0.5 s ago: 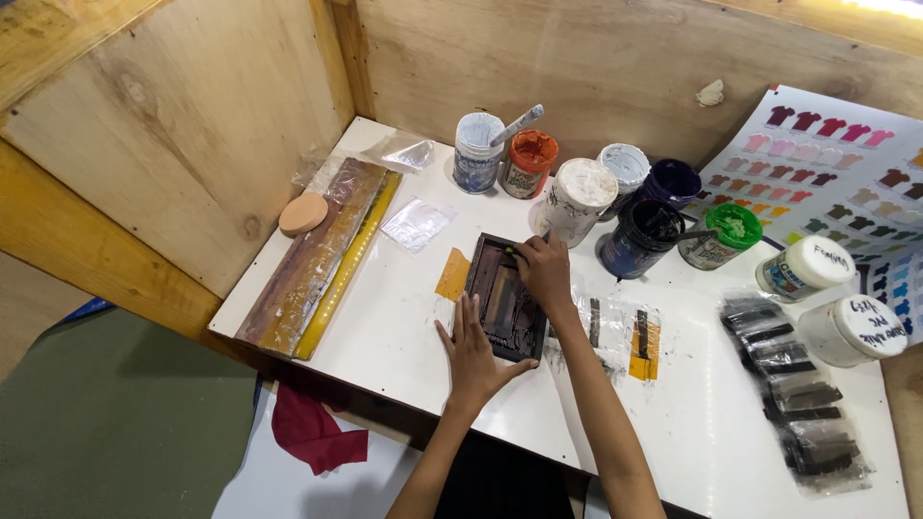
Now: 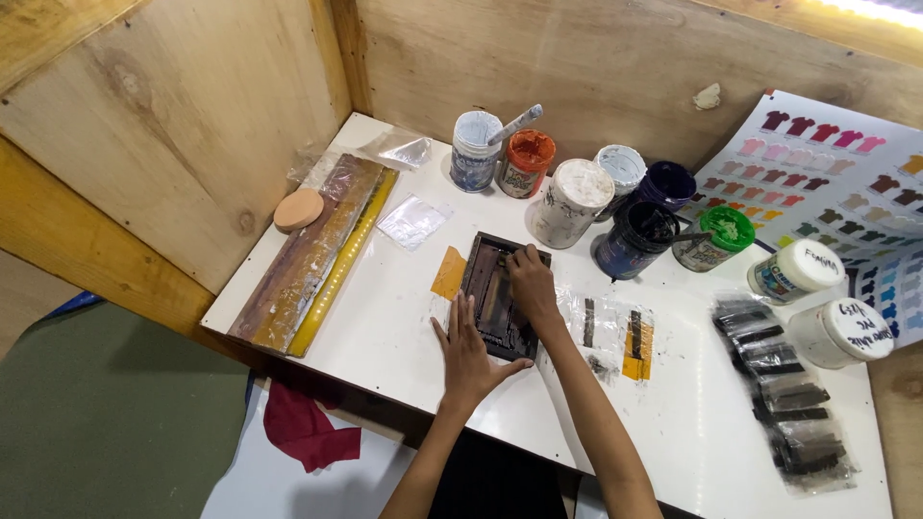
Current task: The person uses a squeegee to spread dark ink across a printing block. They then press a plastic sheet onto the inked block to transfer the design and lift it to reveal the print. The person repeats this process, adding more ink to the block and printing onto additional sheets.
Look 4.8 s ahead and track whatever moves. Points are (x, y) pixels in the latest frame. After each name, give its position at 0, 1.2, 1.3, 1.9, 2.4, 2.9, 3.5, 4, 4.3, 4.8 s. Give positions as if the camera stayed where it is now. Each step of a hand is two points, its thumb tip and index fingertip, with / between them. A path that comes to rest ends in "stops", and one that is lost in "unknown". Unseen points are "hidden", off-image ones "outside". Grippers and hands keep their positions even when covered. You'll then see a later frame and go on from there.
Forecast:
small yellow ink-stained squeegee: (509, 264) (497, 325) (497, 319) (500, 326) (493, 328) (492, 326) (499, 301) (501, 286) (503, 278) (505, 264)
left hand: (532, 361)/(473, 298) (513, 357)/(471, 298) (517, 359)/(470, 298) (524, 361)/(470, 298) (519, 362)/(470, 296) (516, 360)/(470, 297) (523, 360)/(469, 296) stops
right hand: (512, 267)/(510, 262) (509, 330)/(499, 325) (506, 326)/(499, 320) (510, 327)/(503, 315) (504, 335)/(500, 320) (506, 333)/(506, 313) (505, 306)/(511, 291) (506, 294)/(515, 275) (507, 287)/(515, 265) (510, 273)/(518, 251)

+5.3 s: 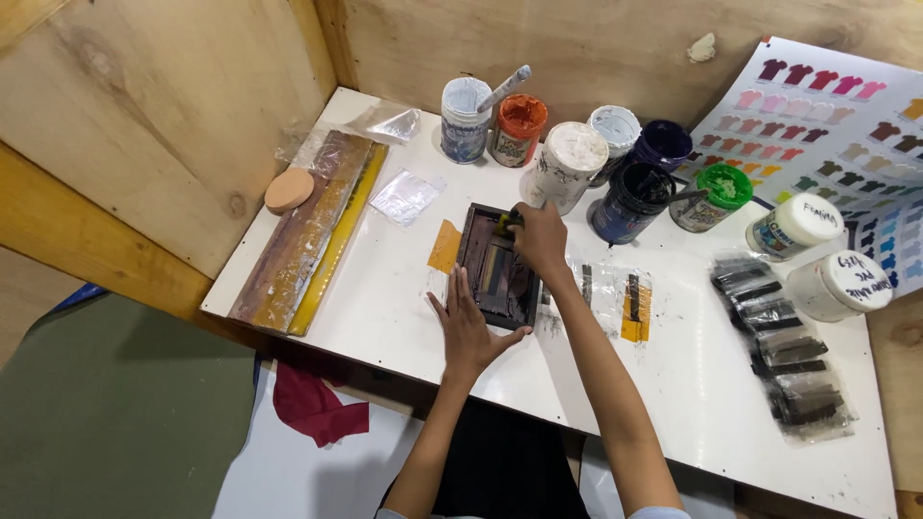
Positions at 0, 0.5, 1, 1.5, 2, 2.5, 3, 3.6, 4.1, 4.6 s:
small yellow ink-stained squeegee: (508, 223) (504, 231) (499, 252) (501, 263) (494, 286) (495, 291) (497, 290) (490, 294) (494, 276) (495, 254)
right hand: (510, 229)/(514, 212) (512, 231)/(509, 226) (511, 256)/(505, 254) (510, 275)/(501, 271) (507, 293)/(496, 287) (508, 293)/(500, 288) (509, 294)/(503, 275) (501, 303)/(503, 281) (502, 285)/(509, 265) (498, 263)/(510, 240)

